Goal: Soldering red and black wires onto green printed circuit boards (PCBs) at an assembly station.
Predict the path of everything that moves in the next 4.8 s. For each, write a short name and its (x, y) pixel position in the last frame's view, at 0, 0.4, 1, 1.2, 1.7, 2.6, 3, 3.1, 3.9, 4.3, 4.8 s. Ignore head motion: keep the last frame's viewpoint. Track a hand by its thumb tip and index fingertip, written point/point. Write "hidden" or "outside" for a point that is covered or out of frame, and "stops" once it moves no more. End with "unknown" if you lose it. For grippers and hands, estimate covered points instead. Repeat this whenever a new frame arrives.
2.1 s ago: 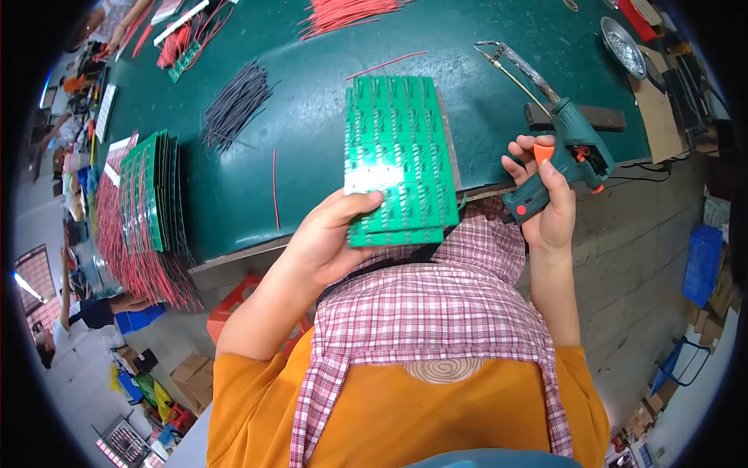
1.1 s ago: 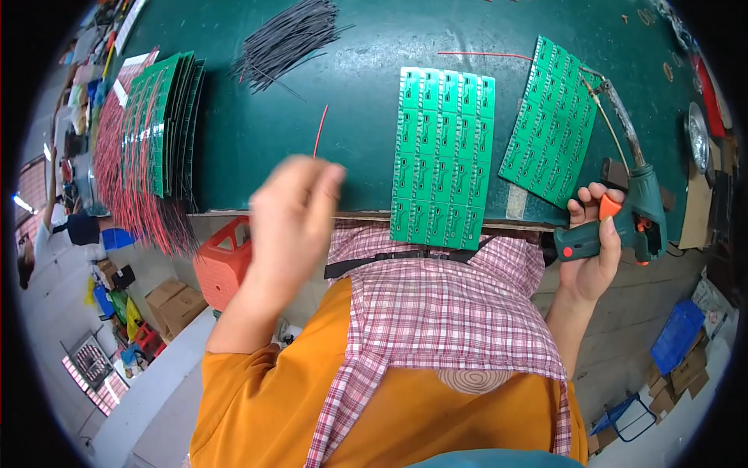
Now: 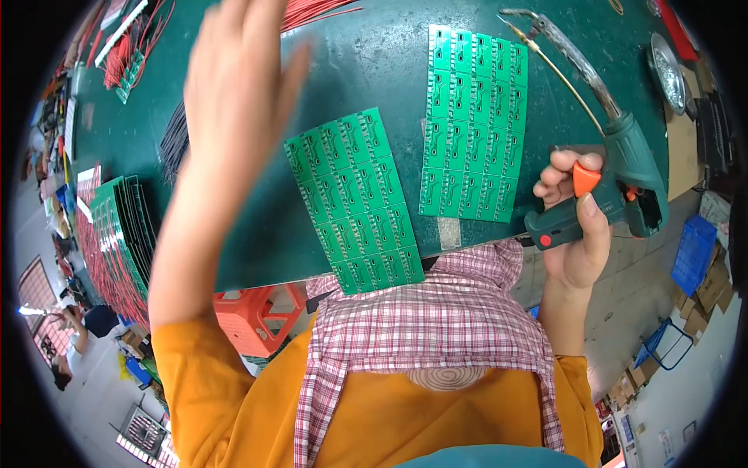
green soldering gun with orange trigger: (625, 146) (598, 48) (563, 52) (570, 55) (568, 75) (645, 153) (622, 153) (629, 162) (620, 134) (626, 145) (629, 139)
green PCB panel: (473, 124) (473, 124) (465, 138) (464, 140) (461, 151) (429, 182) stops
green PCB panel: (354, 201) (354, 145) (370, 157) (371, 165) (373, 178) (327, 207) stops
small bunch of red wires: hidden hidden hidden hidden hidden hidden hidden hidden hidden outside (220, 159)
left hand: (302, 46)/outside (394, 220)/(385, 134) (406, 245)/(407, 159) (409, 252)/(404, 170) (409, 267)/(412, 188) (227, 33)/(230, 28) outside outside outside outside (230, 156)/(223, 145)
right hand: (591, 201)/(582, 157) (575, 106)/(554, 59) (529, 123)/(522, 75) (538, 130)/(530, 80) (533, 156)/(526, 98) (605, 175)/(583, 133) (583, 211)/(576, 164) (580, 206)/(562, 161) (585, 174)/(569, 142) (593, 178)/(571, 157) (588, 175)/(569, 145)

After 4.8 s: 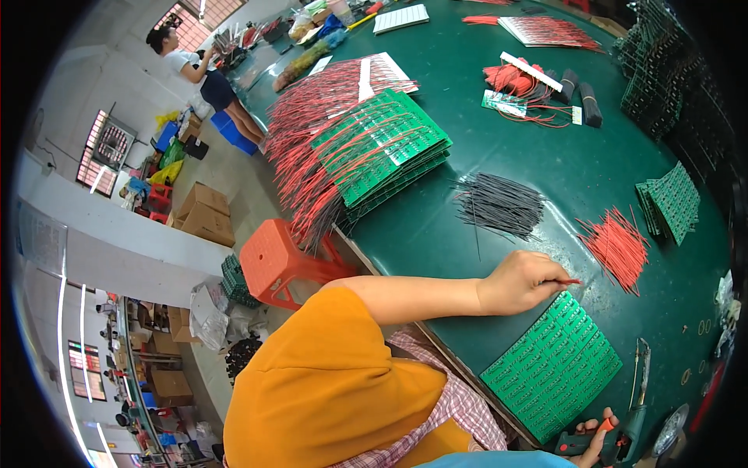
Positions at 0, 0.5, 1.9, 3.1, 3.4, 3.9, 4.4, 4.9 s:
green soldering gun with orange trigger: (632, 426) (619, 409) (603, 407) (600, 380) (611, 404) (565, 399) (561, 400) (577, 398)
small bunch of red wires: (559, 281) (539, 402) (517, 396) (534, 275) (549, 250) (538, 264) (536, 262) (546, 257)
left hand: (563, 288)/(569, 282) (550, 403)/(540, 415) (546, 394)/(537, 408) (534, 291)/(548, 291) (547, 258)/(560, 258) (541, 272)/(552, 274) (544, 274)/(555, 276) (549, 267)/(560, 269)
right hand: (607, 428)/(610, 414) (578, 420)/(591, 393) (554, 415)/(581, 386) (566, 393)/(572, 375) (571, 409)/(577, 398) (523, 399)/(527, 394) (516, 400)/(522, 394) (540, 399)/(555, 387)

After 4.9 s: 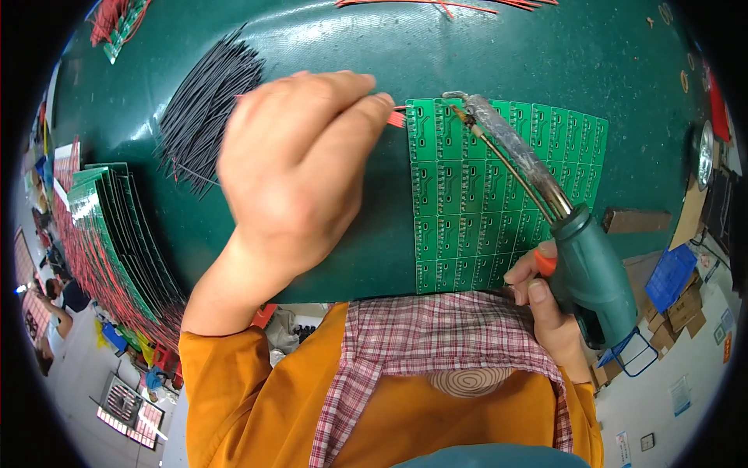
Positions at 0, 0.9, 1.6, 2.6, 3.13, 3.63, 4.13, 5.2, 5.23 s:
small bunch of red wires: (333, 111) (370, 111) (393, 110) (412, 111) (410, 111) (438, 113) (438, 110) (460, 107) (459, 107)
left hand: (356, 113)/(378, 99) (394, 110)/(412, 96) (412, 109)/(438, 95) (445, 113)/(448, 110) (443, 115)/(452, 107) (449, 113)/(484, 101) (455, 112)/(485, 101) (488, 115)/(499, 111) (487, 115)/(498, 111)
right hand: (528, 284)/(538, 242) (506, 284)/(510, 260) (522, 277)/(528, 257) (537, 283)/(539, 264) (539, 284)/(541, 264) (548, 282)/(543, 267) (539, 281)/(538, 267) (552, 284)/(555, 259) (552, 283)/(555, 258)

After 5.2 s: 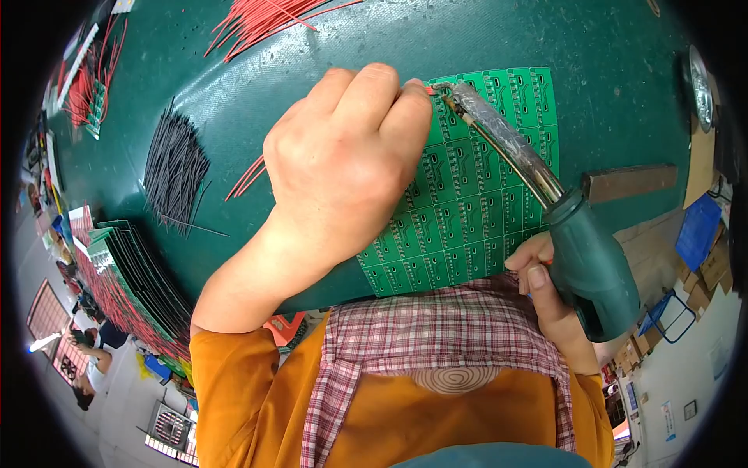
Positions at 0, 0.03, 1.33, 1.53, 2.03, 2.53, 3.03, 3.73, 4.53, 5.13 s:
green soldering gun with orange trigger: (576, 228) (576, 228) (609, 224) (608, 225) (597, 226) (615, 223) (608, 223) (622, 219) (620, 221) (631, 216)
small bunch of red wires: (362, 115) (362, 115) (374, 106) (376, 103) (385, 101) (387, 99) (403, 97) (343, 128) (345, 114) (345, 114)
left hand: (399, 111)/(404, 105) (398, 112)/(402, 105) (410, 99)/(435, 85) (413, 96)/(442, 83) (431, 93)/(459, 82) (434, 87)/(460, 76) (451, 86)/(479, 77) (473, 112)/(480, 93) outside outside
right hand: (526, 275)/(526, 247) (526, 275)/(527, 245) (554, 268)/(565, 226) (556, 268)/(567, 227) (550, 266)/(557, 238) (564, 265)/(576, 223) (560, 261)/(570, 240) (575, 255)/(583, 217) (571, 254)/(583, 219) (595, 238)/(567, 236)

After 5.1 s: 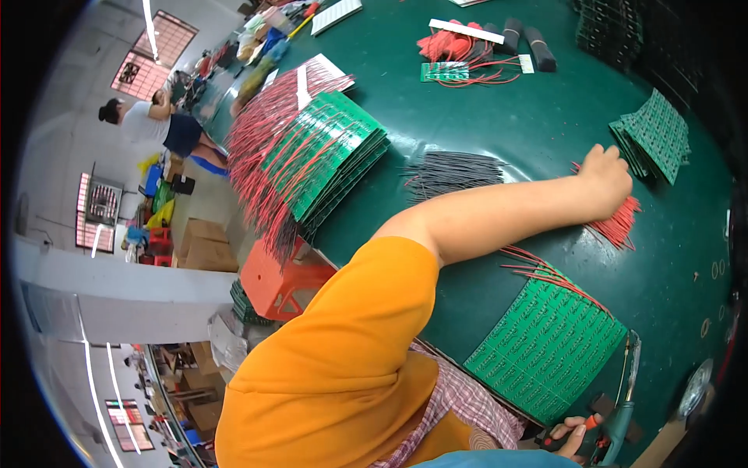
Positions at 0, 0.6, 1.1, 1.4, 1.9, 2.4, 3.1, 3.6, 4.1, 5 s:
green soldering gun with orange trigger: (619, 421) (623, 415) (620, 421) (613, 424) (617, 406) (597, 410) (589, 437) (587, 436) (596, 444) (602, 436)
small bunch of red wires: hidden hidden (622, 191) (600, 239) (548, 394) (549, 388) (597, 314) (594, 312) (598, 313) (538, 299)
left hand: (609, 195)/(609, 188) (612, 199)/(614, 194) (616, 207)/(616, 203) (600, 254)/(602, 260) (564, 395)/(547, 409) (570, 386)/(561, 400) (598, 316)/(611, 323) (598, 321)/(603, 321) (601, 323)/(604, 322) (561, 303)/(566, 298)
right hand: (595, 423)/(575, 422) (584, 420)/(592, 411) (578, 425)/(596, 410) (576, 425)/(595, 412) (578, 421)/(599, 391) (561, 426)/(582, 393) (558, 439)/(572, 425) (553, 436)/(558, 426) (563, 443)/(571, 431) (563, 441)/(579, 426)

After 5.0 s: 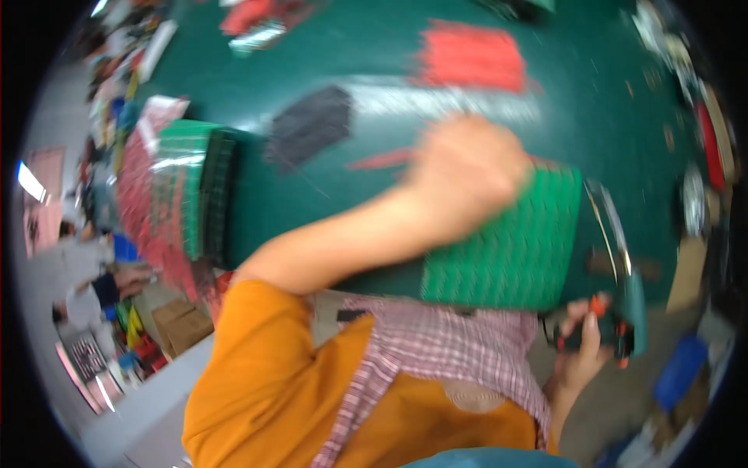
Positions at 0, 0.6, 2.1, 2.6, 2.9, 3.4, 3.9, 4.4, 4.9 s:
green soldering gun with orange trigger: (631, 295) (592, 278) (551, 293) (547, 299) (555, 294) (558, 301) (565, 299) (570, 294) (573, 300)
small bunch of red wires: (466, 183) (411, 197) (421, 188) (423, 189) (424, 188) (438, 190) (433, 189) (404, 188) (408, 149)
left hand: (499, 174)/(501, 166) (420, 206)/(435, 202) (419, 192)/(440, 185) (424, 194)/(445, 187) (426, 193)/(446, 187) (445, 195)/(463, 189) (449, 193)/(464, 188) (408, 196)/(424, 189) (401, 162)/(415, 153)
right hand: (591, 320)/(599, 295) (542, 314)/(549, 279) (507, 323)/(517, 297) (503, 323)/(504, 312) (513, 323)/(524, 294) (517, 323)/(524, 308) (522, 324)/(535, 297) (528, 320)/(542, 296) (529, 323)/(542, 297)

